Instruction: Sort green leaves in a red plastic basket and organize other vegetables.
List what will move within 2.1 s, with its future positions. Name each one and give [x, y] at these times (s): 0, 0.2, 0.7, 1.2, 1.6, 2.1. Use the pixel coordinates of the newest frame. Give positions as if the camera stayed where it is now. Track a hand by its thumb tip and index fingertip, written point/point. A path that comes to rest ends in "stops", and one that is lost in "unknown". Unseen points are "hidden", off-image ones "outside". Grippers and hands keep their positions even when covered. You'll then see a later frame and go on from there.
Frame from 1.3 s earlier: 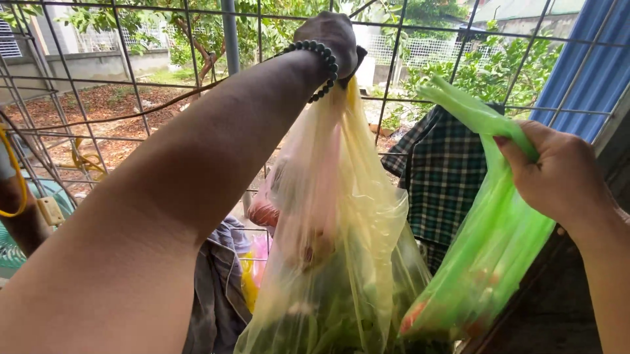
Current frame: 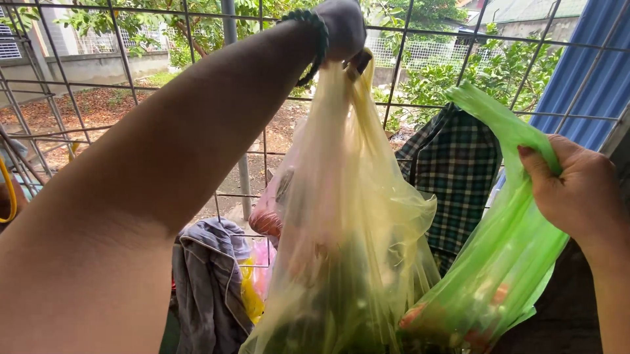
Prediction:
yellow plastic bag of leafy greens: [340, 241] [339, 237] [343, 231] [335, 250] [359, 226] [361, 289]
green plastic bag of vegetables: [495, 246] [495, 246] [507, 246] [492, 239] [517, 244] [509, 228]
left hand: [338, 60]/[340, 47] [348, 70]/[342, 58] [399, 28]/[393, 34] [374, 68]/[359, 80] [403, 24]/[400, 42] [394, 138]/[393, 159]
right hand: [521, 152]/[521, 145] [524, 156]/[523, 150] [533, 151]/[532, 149] [512, 154]/[512, 144] [556, 160]/[552, 159] [533, 136]/[530, 141]

